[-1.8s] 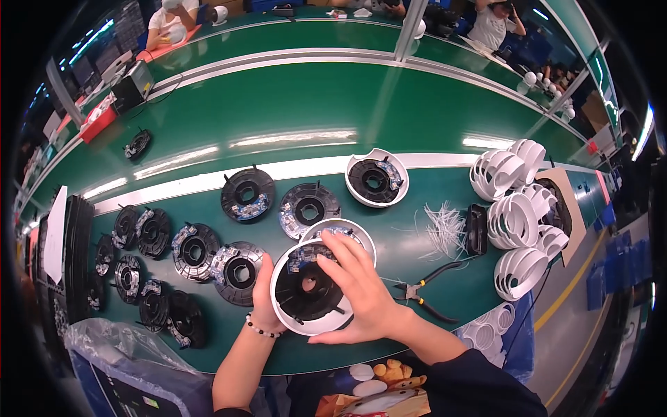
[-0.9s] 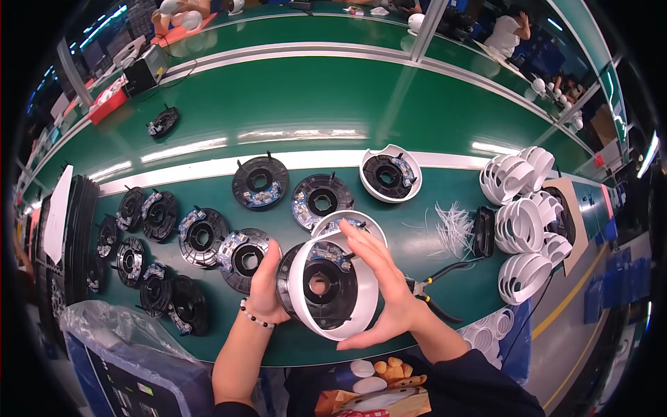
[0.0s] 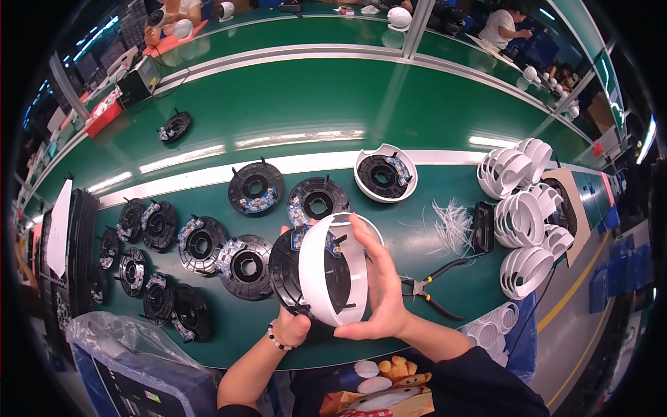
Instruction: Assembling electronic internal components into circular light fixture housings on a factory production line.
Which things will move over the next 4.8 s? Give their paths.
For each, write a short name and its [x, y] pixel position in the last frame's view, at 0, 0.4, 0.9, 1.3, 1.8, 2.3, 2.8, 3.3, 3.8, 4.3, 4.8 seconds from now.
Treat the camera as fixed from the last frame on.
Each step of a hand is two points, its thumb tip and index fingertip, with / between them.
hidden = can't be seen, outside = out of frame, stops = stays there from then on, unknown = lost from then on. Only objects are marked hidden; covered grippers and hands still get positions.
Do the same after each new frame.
black disc with circuit board: [307, 271] [296, 255] [319, 274] [317, 284] [316, 285] [321, 290] [321, 294] [318, 295] [318, 300] [316, 291] [310, 320]
white ring housing: [348, 264] [356, 252] [332, 279] [325, 288] [323, 289] [325, 293] [325, 297] [321, 296] [318, 296] [315, 287] [309, 326]
left hand: [285, 303]/[289, 236] [245, 261]/[280, 230] [265, 268]/[316, 246] [273, 247]/[318, 244] [272, 248]/[315, 246] [265, 245]/[328, 247] [270, 257]/[322, 256] [267, 266]/[316, 253] [274, 250]/[326, 252] [265, 251]/[314, 241] [287, 306]/[321, 275]

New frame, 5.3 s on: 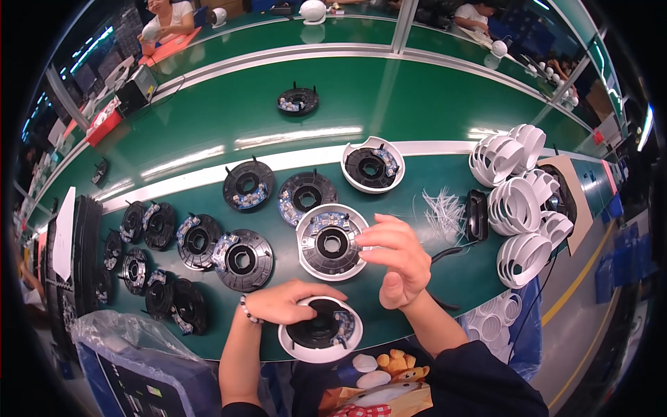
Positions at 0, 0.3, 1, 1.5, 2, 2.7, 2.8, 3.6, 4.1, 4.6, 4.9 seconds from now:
black disc with circuit board: [320, 324] [335, 321] stops
white ring housing: [320, 329] [336, 326] [332, 320] stops
black disc with circuit board: [297, 101] [297, 101] [297, 101] [336, 109] [261, 121] [235, 204] [235, 205] [245, 221] [250, 220] [285, 193] [319, 209]
white ring housing: [526, 260] [526, 260] [526, 260] [526, 260] [526, 260] [533, 259] [544, 264] [431, 267] [423, 264] [351, 198] [352, 211]
left hand: [312, 314]/[343, 297] [331, 309]/[349, 285] [315, 101]/[310, 97] [322, 102]/[314, 100] [255, 132]/[254, 115] [229, 222]/[231, 197] [230, 224]/[232, 199] [237, 232]/[237, 207] [242, 237]/[241, 207] [302, 226]/[275, 188] [333, 244]/[327, 202]
right hand: [383, 276]/[364, 253] [391, 269]/[373, 250] [409, 311]/[401, 309] [416, 303]/[411, 303] [459, 301]/[455, 301] [521, 256]/[523, 266] [528, 261]/[529, 272] [419, 281]/[439, 245] [420, 305]/[412, 235] [339, 239]/[375, 156] [337, 264]/[381, 171]

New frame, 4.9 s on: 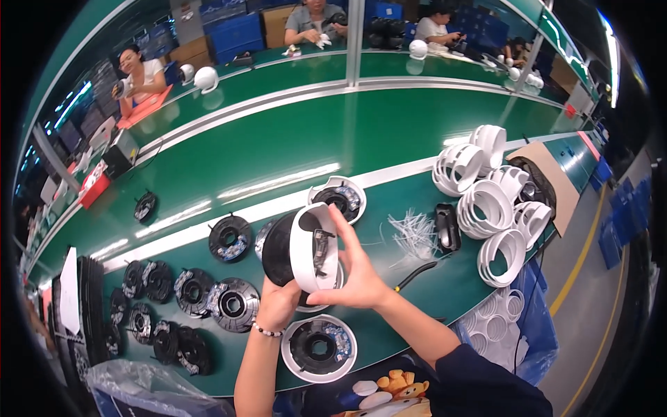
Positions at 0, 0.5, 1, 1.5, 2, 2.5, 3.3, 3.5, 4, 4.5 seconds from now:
black disc with circuit board: [292, 250] [293, 268] [299, 258] [294, 271] [294, 270] [292, 265] [288, 263] [289, 262] [324, 279] [334, 282]
white ring housing: [315, 248] [301, 267] [312, 258] [299, 273] [297, 271] [295, 268] [288, 264] [289, 264] [322, 285] [327, 289]
left hand: [307, 278]/[297, 243] [251, 251]/[291, 240] [282, 265]/[288, 236] [258, 255]/[290, 243] [248, 264]/[292, 244] [282, 295]/[294, 251] [254, 266]/[278, 239] [252, 259]/[265, 231] [307, 294]/[301, 250] [318, 317]/[302, 271]
right hand: [310, 295]/[336, 208] [302, 316]/[319, 222] [308, 305]/[332, 217] [302, 322]/[305, 235] [297, 316]/[309, 232] [285, 317]/[324, 226] [301, 307]/[290, 255] [306, 301]/[291, 266] [350, 237]/[338, 249] [368, 245]/[347, 261]

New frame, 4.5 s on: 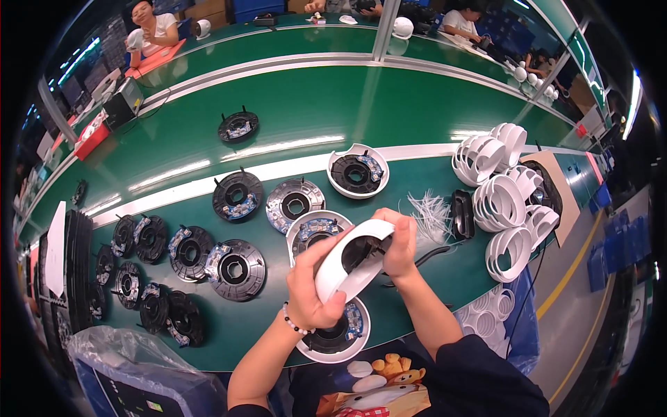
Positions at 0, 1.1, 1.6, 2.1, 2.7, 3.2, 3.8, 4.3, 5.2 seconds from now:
black disc with circuit board: [361, 254] [342, 239] [350, 246] [343, 253] [340, 243] [343, 247] [389, 238] [396, 234] [398, 231]
white ring housing: [354, 262] [342, 247] [351, 252] [349, 252] [343, 249] [347, 254] [394, 240] [398, 233] [400, 230]
black disc with circuit board: [239, 127] [239, 127] [239, 127] [239, 127] [239, 127] [239, 127] [239, 127] [239, 127] [365, 109]
left hand: [346, 291]/[331, 239] [312, 234]/[317, 221] [326, 254]/[321, 227] [303, 291]/[298, 237] [304, 233]/[315, 221] [309, 241]/[317, 224] [305, 233]/[314, 211] [302, 237]/[316, 222] [283, 258]/[296, 241]
right hand: [404, 219]/[369, 234] [368, 208]/[357, 214] [360, 231]/[361, 214] [344, 254]/[355, 230] [363, 213]/[355, 213] [369, 211]/[354, 214] [404, 197]/[403, 219] [415, 199]/[423, 205] [377, 127]/[377, 123]

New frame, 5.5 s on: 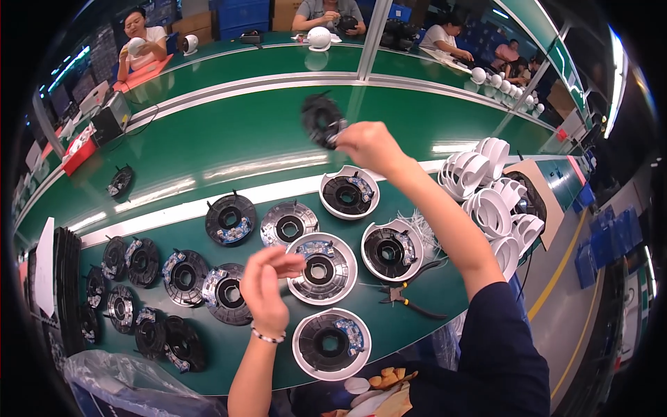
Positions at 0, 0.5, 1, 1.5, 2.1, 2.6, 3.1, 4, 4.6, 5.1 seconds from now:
black disc with circuit board: [324, 121] [299, 310] [287, 286] [288, 287] [261, 267] [261, 257] [251, 244] [267, 243] [272, 230] [278, 232]
white ring housing: [505, 257] [505, 257] [505, 257] [505, 257] [505, 257] [505, 257] [517, 258] [537, 239] [445, 278] [438, 284]
left hand: [263, 265]/[277, 245] [231, 256]/[311, 237] [226, 253]/[300, 227] [230, 255]/[298, 228] [216, 256]/[256, 218] [229, 252]/[242, 241] [227, 257]/[235, 242] [245, 260]/[241, 223] [267, 267]/[251, 227] [272, 267]/[256, 228]
right hand: [343, 151]/[339, 146] [347, 268]/[345, 262] [352, 287]/[351, 279] [348, 306]/[346, 298] [477, 237]/[487, 223] [527, 246]/[536, 238] [512, 247]/[518, 235] [534, 230]/[537, 227] [459, 286]/[456, 260] [445, 286]/[452, 269]

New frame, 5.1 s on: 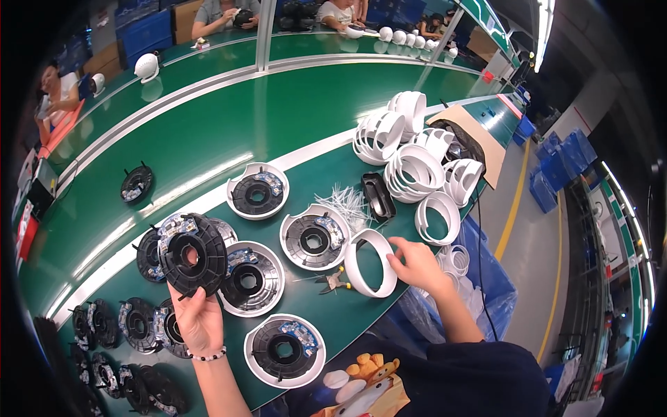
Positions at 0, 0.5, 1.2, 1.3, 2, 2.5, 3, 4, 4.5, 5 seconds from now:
black disc with circuit board: [193, 255] [195, 257] [232, 267] [226, 278] [216, 288] [222, 282] [218, 290] [210, 287] [256, 203] [314, 152]
white ring housing: [371, 263] [377, 258] [238, 261] [228, 269] [226, 286] [230, 279] [224, 285] [217, 281] [255, 205] [313, 154]
left hand: [201, 291]/[177, 256] [209, 290]/[183, 255] [214, 287]/[218, 259] [204, 297]/[220, 265] [177, 284]/[205, 258] [176, 288]/[207, 252] [166, 291]/[205, 252] [172, 299]/[191, 261] [165, 285]/[192, 257] [173, 283]/[202, 261]
right hand: [389, 257]/[392, 238] [368, 286]/[385, 222] [239, 310]/[235, 207] [234, 317]/[228, 216] [230, 343]/[212, 249] [238, 332]/[210, 248] [246, 330]/[195, 258] [233, 325]/[208, 237] [271, 179]/[263, 184] [334, 143]/[323, 157]

